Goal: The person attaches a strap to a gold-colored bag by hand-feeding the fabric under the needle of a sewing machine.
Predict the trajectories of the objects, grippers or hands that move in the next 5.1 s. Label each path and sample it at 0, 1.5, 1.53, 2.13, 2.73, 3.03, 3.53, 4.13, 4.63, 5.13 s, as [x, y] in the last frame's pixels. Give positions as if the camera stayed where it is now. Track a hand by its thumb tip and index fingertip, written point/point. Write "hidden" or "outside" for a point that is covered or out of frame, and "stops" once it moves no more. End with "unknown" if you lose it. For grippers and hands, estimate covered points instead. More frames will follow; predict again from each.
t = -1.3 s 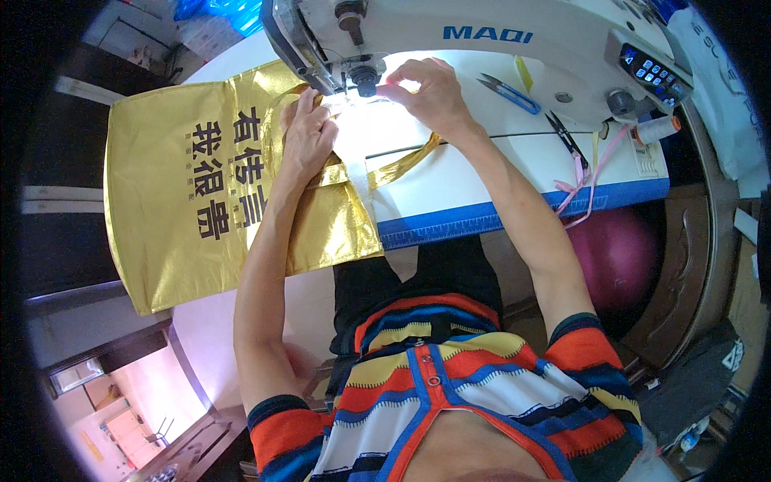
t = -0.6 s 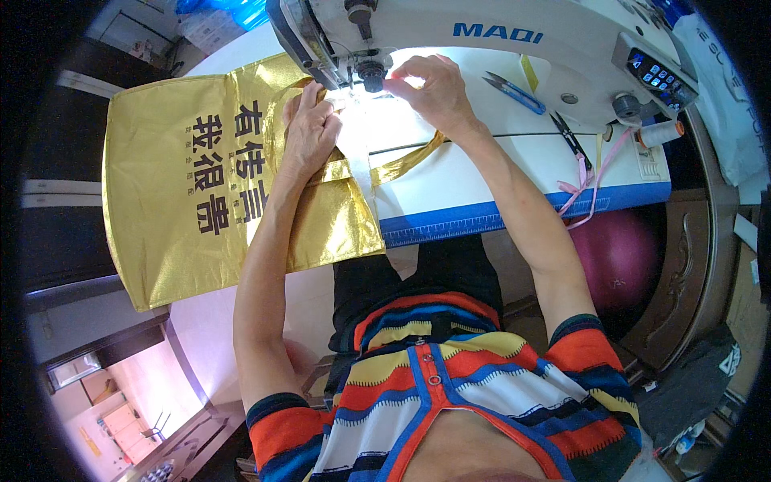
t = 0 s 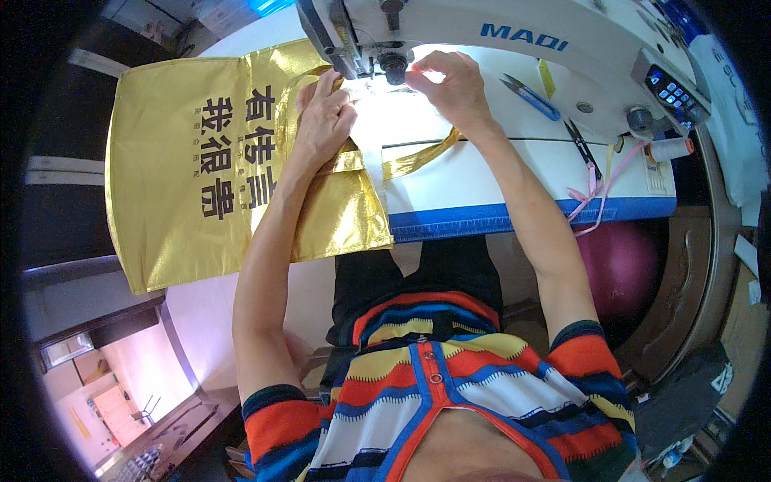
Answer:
left hand: [347, 109]/[345, 110] [351, 107]/[354, 100] stops
right hand: [396, 81]/[413, 79] [401, 80]/[420, 75] [401, 80]/[420, 75] [425, 83]/[426, 80] [412, 95]/[426, 92] [411, 96]/[428, 94] [409, 95]/[428, 89] [405, 76]/[423, 86] [404, 74]/[423, 82] [406, 74]/[421, 80]

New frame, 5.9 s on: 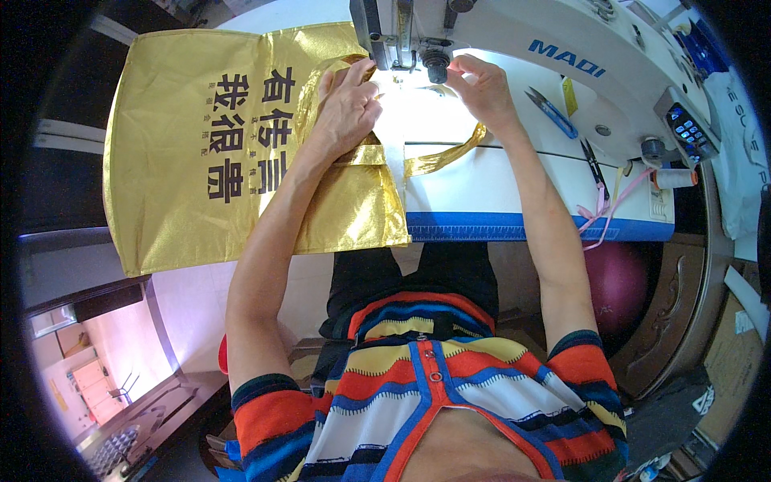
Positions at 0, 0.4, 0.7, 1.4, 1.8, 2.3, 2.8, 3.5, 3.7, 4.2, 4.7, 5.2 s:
gold tote bag with straps: [253, 146] [252, 147] [252, 147] [255, 145] [256, 144] [256, 145] [254, 143] [257, 138] [257, 139] [256, 126] [286, 50] [332, 29]
right hand: [433, 76]/[446, 78] [431, 82]/[454, 89] [432, 85]/[455, 90] [436, 94]/[442, 85] [437, 99]/[439, 88] [433, 95]/[450, 92] [448, 78]/[462, 81] [432, 61]/[441, 50] [427, 60]/[434, 48] [426, 49]/[434, 37] [448, 38]/[454, 28] [477, 70]/[476, 67]

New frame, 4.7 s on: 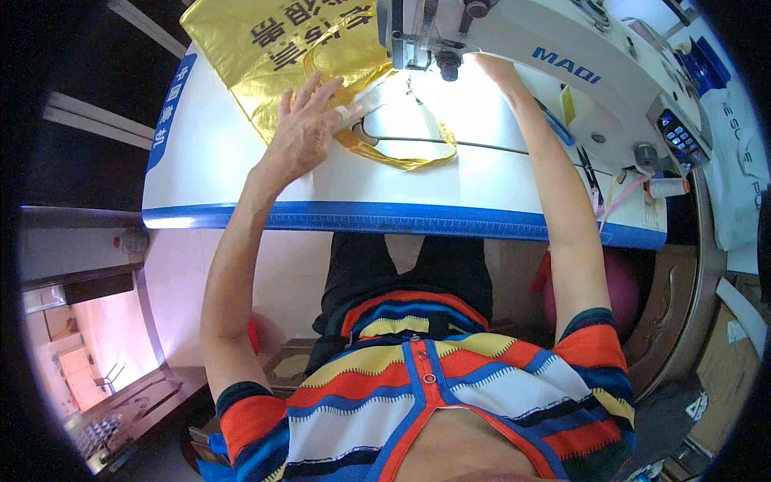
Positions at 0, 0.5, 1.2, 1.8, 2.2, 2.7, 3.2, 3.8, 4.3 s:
gold tote bag with straps: [307, 42] [352, 27] [352, 27] [470, 74] [477, 76] stops
left hand: [327, 122]/[360, 108] [333, 94]/[352, 80] [409, 136]/[405, 120] [371, 120]/[381, 113] [418, 132]/[425, 119] [490, 147]/[475, 117] [485, 139]/[472, 128] [478, 138]/[469, 129] [465, 124]/[464, 124]
right hand: [458, 46]/[466, 37] [484, 78]/[483, 75] [486, 85]/[486, 83] [486, 111]/[488, 112] [477, 126]/[485, 127] [500, 94]/[503, 98] [498, 49]/[511, 39] [505, 55]/[513, 43] [507, 57]/[516, 44]

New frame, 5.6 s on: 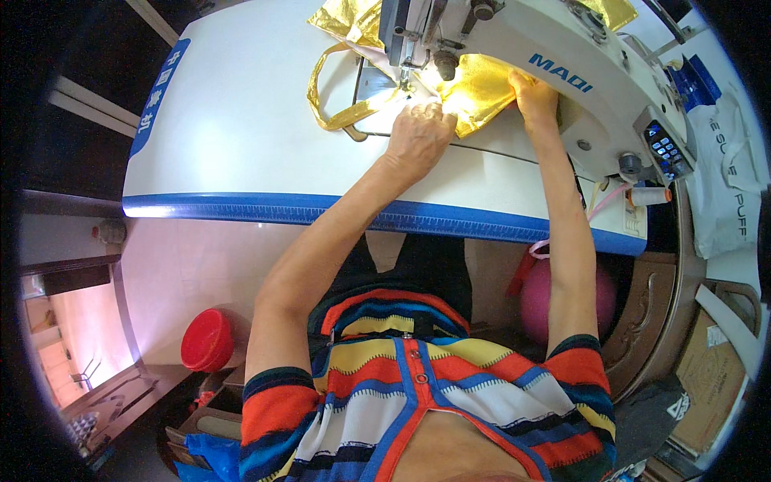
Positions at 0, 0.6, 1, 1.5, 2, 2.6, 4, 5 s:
left hand: [443, 126]/[443, 123] [441, 125]/[441, 126] [432, 122]/[434, 120] [435, 124]/[439, 121] [437, 128]/[441, 124] [427, 118]/[426, 109] [432, 119]/[431, 117] [425, 111]/[426, 107]
right hand: [511, 71]/[518, 61] [504, 68]/[514, 64] [520, 54]/[527, 50] [517, 66]/[526, 58] [512, 74]/[524, 63] [510, 68]/[521, 55] [508, 68]/[523, 52] [515, 77]/[529, 64]

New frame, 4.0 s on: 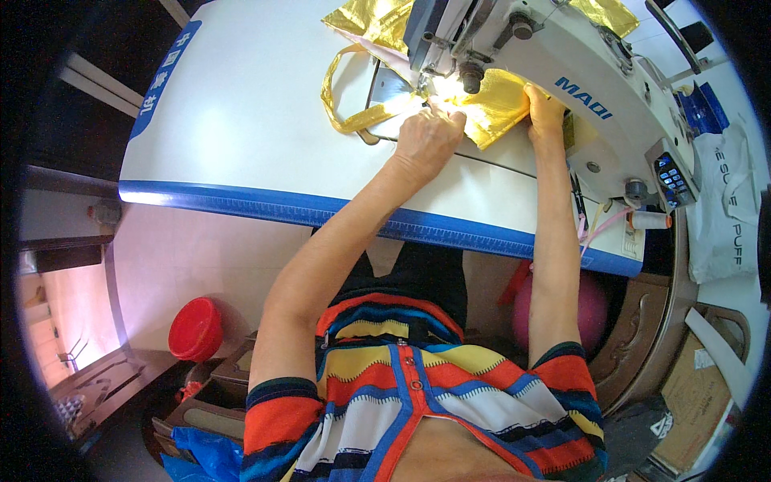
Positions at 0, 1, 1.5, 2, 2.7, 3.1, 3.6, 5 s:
left hand: [446, 126]/[445, 124] [439, 118]/[440, 114] [448, 112]/[452, 109] [441, 119]/[440, 118] [444, 124]/[443, 125] [444, 124]/[440, 123] [429, 123]/[430, 118] [391, 102]/[401, 89]
right hand: [524, 81]/[540, 67] [530, 91]/[545, 79] [527, 75]/[536, 60] [533, 95]/[541, 84] [528, 96]/[538, 85] [530, 101]/[541, 92] [528, 110]/[541, 97] [528, 114]/[541, 102]

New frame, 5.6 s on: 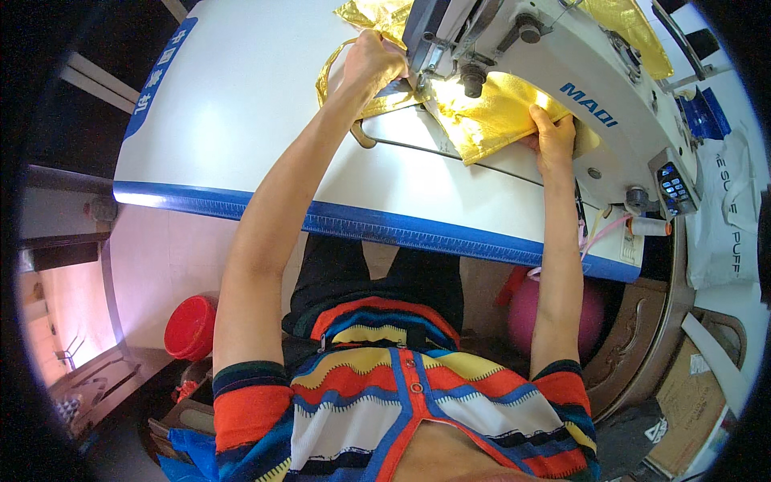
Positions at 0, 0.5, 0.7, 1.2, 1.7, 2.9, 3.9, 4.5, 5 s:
gold tote bag with straps: [500, 99] [500, 103] [502, 103] [503, 106] [501, 107] [489, 91] [276, 68] [265, 79] [263, 79]
left hand: [398, 62]/[388, 56] [401, 54]/[394, 37] [407, 56]/[400, 36] [406, 50]/[401, 32] [402, 46]/[406, 29] [362, 44]/[384, 24] [374, 136]/[360, 135] [361, 84]/[369, 59] [360, 96]/[370, 66]
right hand: [533, 107]/[544, 97] [537, 115]/[548, 103] [537, 115]/[549, 102] [534, 114]/[545, 104] [533, 120]/[548, 108] [522, 59]/[530, 53] [466, 90]/[472, 86] [494, 127]/[479, 115] [471, 140]/[490, 118]

